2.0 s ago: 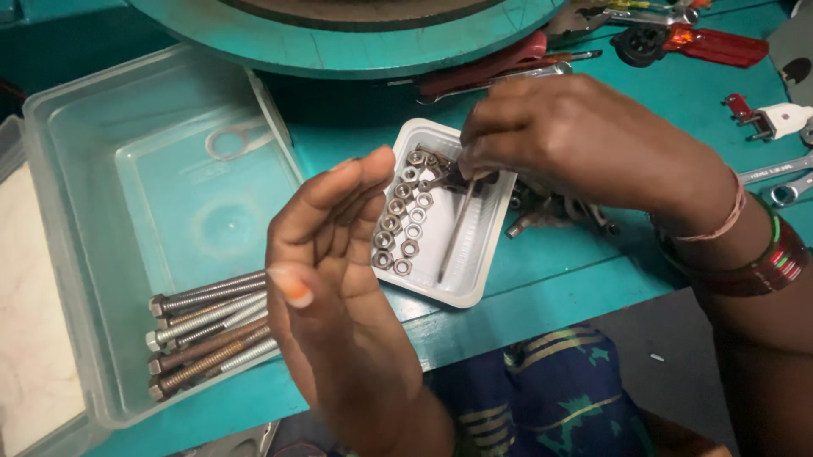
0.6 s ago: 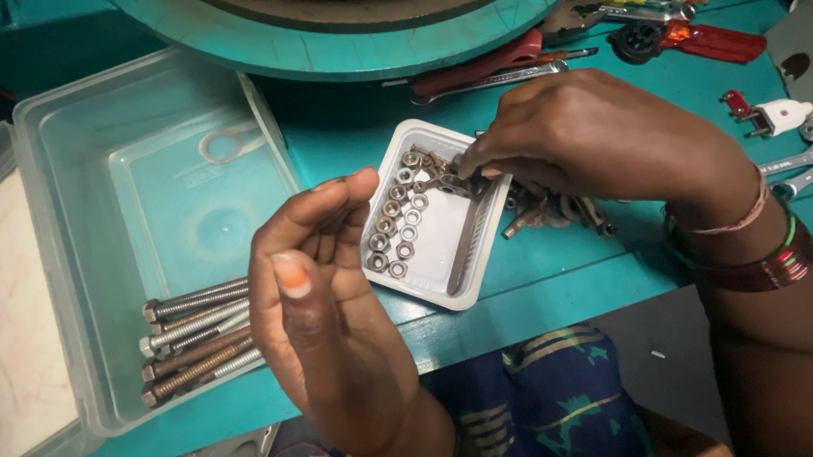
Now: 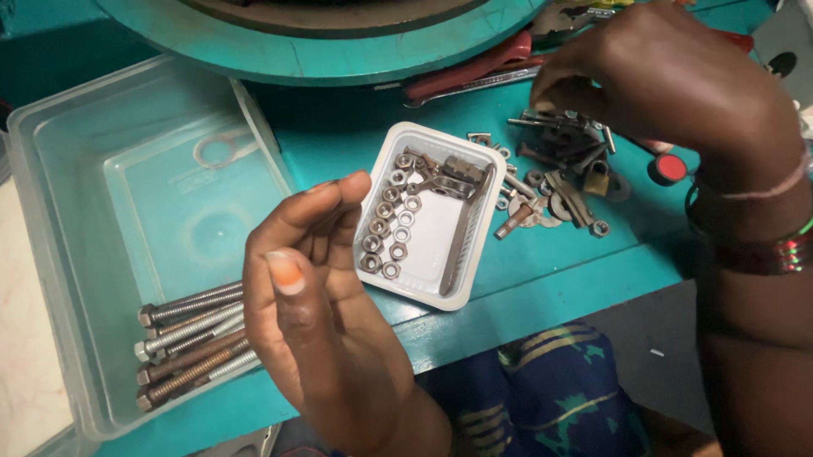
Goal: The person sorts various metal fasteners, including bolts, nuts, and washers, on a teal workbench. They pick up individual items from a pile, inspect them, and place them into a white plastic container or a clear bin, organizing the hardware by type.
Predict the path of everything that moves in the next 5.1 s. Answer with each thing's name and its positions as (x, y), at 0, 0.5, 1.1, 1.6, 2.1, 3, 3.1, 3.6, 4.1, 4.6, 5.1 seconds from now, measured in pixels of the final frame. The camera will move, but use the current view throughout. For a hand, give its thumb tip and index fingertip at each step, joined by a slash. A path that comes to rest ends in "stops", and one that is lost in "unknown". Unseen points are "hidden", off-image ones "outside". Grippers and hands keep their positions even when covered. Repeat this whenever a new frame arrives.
thin silver bolt: (527, 123) (496, 140) (446, 167) (437, 191) stops
silver hex-head bolt: hidden hidden hidden hidden hidden hidden hidden hidden hidden (432, 225) (433, 256)
right hand: (559, 100)/(547, 87) (554, 101)/(558, 92) (458, 179)/(454, 157) (451, 194)/(459, 184) (446, 192)/(461, 175) (436, 180)/(458, 165) (457, 141)/(472, 127) (576, 90)/(562, 79) (552, 98)/(572, 93) (463, 221)/(436, 217) (459, 245)/(434, 243)

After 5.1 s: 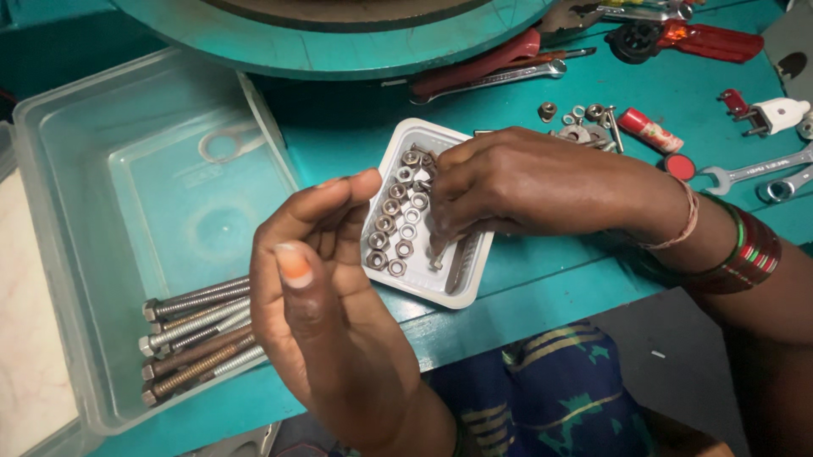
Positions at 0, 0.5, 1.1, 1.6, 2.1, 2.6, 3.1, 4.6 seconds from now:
silver hex-head bolt: (441, 254) (551, 88) (523, 91) stops
large flat washer: hidden hidden hidden hidden (522, 136) (530, 138) (444, 214) (449, 219)
right hand: (465, 244)/(440, 242) (570, 80)/(556, 65) (597, 107)/(603, 100) (583, 115)/(581, 105) (539, 103)/(538, 93) (536, 131)/(535, 115) (460, 209)/(442, 196) (570, 120)/(572, 107)

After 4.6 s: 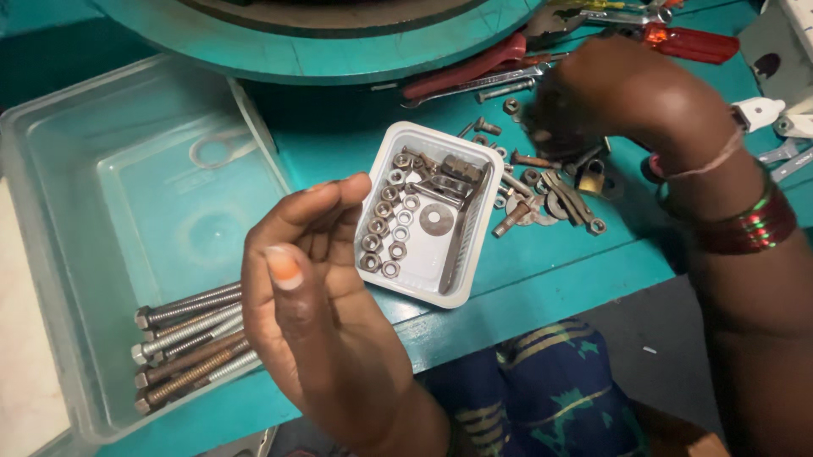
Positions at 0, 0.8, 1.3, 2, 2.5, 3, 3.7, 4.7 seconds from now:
large flat washer: hidden (524, 126) (436, 216) stops
large brownish washer: hidden hidden hidden hidden hidden (520, 115) (491, 122) (428, 248)
right hand: (558, 119)/(560, 107) (533, 119)/(528, 103) (445, 207)/(429, 190) (509, 123)/(504, 111) (591, 108)/(571, 94) (553, 93)/(534, 78) (510, 111)/(505, 92) (434, 235)/(421, 223)

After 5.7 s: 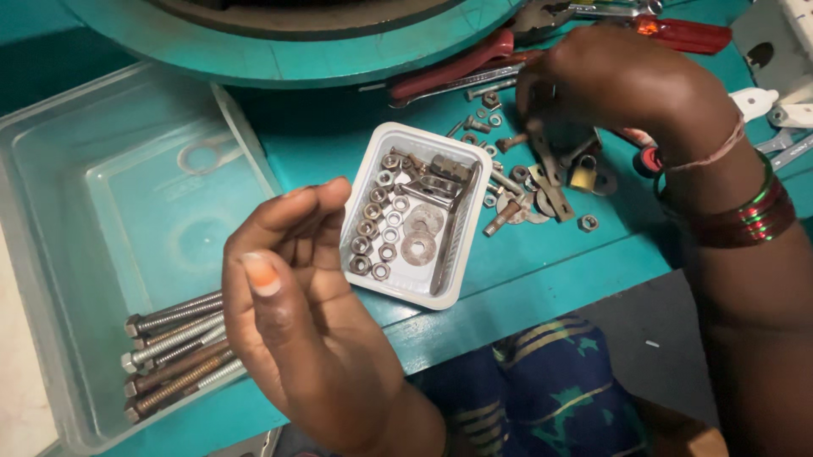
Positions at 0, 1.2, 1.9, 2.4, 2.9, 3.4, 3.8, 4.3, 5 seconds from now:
large silver washer: (603, 183) (603, 183) (606, 189) (558, 196) (500, 206) (426, 217) (424, 222) (425, 224) (429, 229)
flat metal plate with holes: (542, 152) (533, 135) (533, 135) (533, 135) hidden hidden hidden hidden hidden
left hand: (253, 263)/(304, 208) (365, 287)/(356, 262) (308, 333)/(306, 303) (272, 345)/(272, 313) (347, 304)/(323, 270) (388, 242)/(345, 209) (378, 233)/(353, 202) (384, 241)/(356, 207) (375, 212)/(350, 185)
right hand: (546, 118)/(528, 105) (575, 79)/(553, 53) (605, 199)/(613, 175) (622, 189)/(620, 160) (517, 197)/(493, 175) (446, 200)/(418, 193) (440, 209)/(423, 200) (446, 209)/(423, 201) (467, 104)/(461, 91)

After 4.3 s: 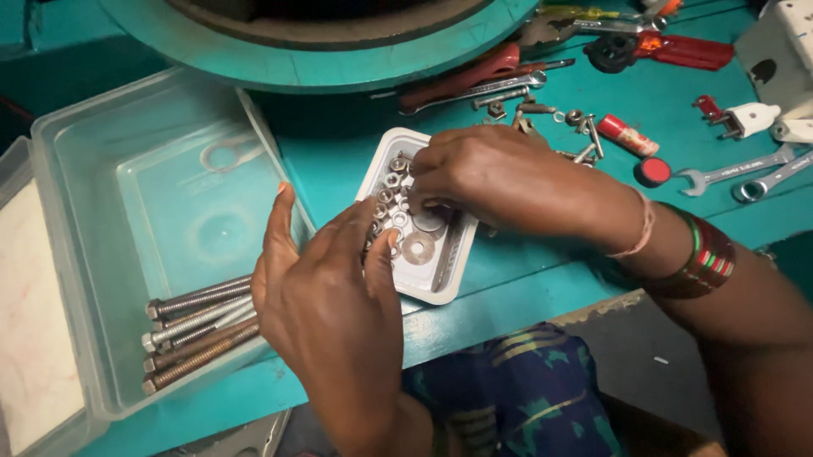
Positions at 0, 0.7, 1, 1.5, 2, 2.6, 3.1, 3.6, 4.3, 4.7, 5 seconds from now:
white plastic container: (415, 216) (415, 216) (415, 216) (417, 212) (423, 210) (411, 204) (427, 210) (435, 210) (395, 264) (393, 270) (422, 252)
long flat metal strip: (447, 246) (447, 246) (449, 239) (451, 227) (457, 228) (447, 215) (464, 218) (468, 219) (447, 257) (444, 262) (461, 253)
thin silver bolt: (430, 195) (430, 195) (428, 196) (427, 197) (429, 192) (416, 183) (428, 189) (433, 190) (398, 234) (391, 243) (414, 226)
large brownish washer: (418, 248) (418, 248) (420, 247) (425, 246) (429, 244) (423, 236) (436, 241) (442, 243) (422, 299) (418, 304) (436, 285)
large silver washer: (428, 217) (430, 220) (428, 218) (426, 216) (431, 212) (421, 202) (434, 210) (440, 211) (411, 254) (406, 260) (429, 244)
left hand: (390, 233)/(365, 201) (381, 203)/(360, 179) (440, 179)/(425, 146) (381, 196)/(374, 154) (373, 204)/(371, 152) (364, 200)/(359, 153) (372, 210)/(373, 161) (380, 218)/(383, 165) (323, 297)/(318, 208) (323, 304)/(316, 216) (356, 262)/(357, 190)
right hand: (450, 207)/(428, 199) (471, 109)/(465, 97) (483, 110)/(457, 99) (510, 120)/(491, 117) (518, 126)/(505, 120) (481, 133)/(466, 124) (450, 143)/(426, 130) (441, 124)/(420, 115) (415, 127)/(394, 118) (413, 221)/(375, 159) (438, 202)/(423, 131)

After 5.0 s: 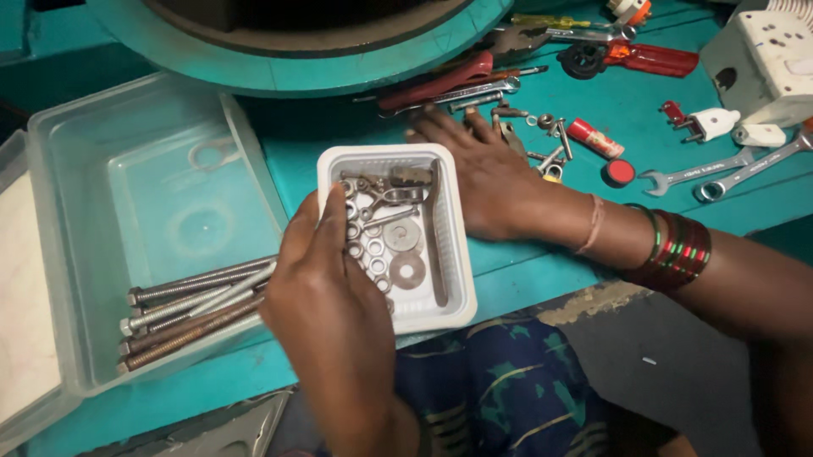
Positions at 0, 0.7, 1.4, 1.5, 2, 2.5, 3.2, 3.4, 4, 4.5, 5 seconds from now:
white plastic container: (396, 241) (413, 187) (439, 174) (439, 167) (428, 165) (424, 165) (419, 170) stops
long flat metal strip: (434, 244) (444, 190) (468, 174) (468, 165) (466, 159) (466, 158) (465, 166) (465, 165) (457, 167) (440, 179) (440, 179)
thin silver bolt: (390, 217) (403, 177) (429, 163) (426, 157) (420, 155) (419, 156) (418, 160) (419, 160) (417, 159) (416, 159) hidden
large brownish washer: (406, 270) (425, 218) (451, 203) (450, 195) (440, 195) (436, 196) (428, 202) stops
large silver washer: (401, 234) (414, 191) (439, 176) (439, 169) (431, 168) (429, 169) (427, 174) stops
small steel hex nut: hidden hidden hidden hidden hidden hidden hidden hidden hidden (478, 118) (398, 152)
left hand: (332, 248)/(334, 181) (370, 199)/(353, 155) (402, 191)/(369, 157) (402, 188)/(366, 149) (396, 175)/(369, 142) (381, 199)/(369, 148) (372, 190)/(360, 151) (372, 188)/(360, 152) (365, 184)/(357, 147) (355, 188)/(334, 129) (346, 183)/(306, 123)
right hand: (422, 202)/(409, 135) (478, 179)/(484, 106) (530, 94)/(519, 81) (527, 100)/(513, 87) (550, 134)/(532, 124) (548, 134)/(533, 119) (544, 117)/(530, 100) (536, 114)/(524, 99) (515, 159)/(503, 135) (476, 138)/(458, 120) (410, 155)/(396, 142)

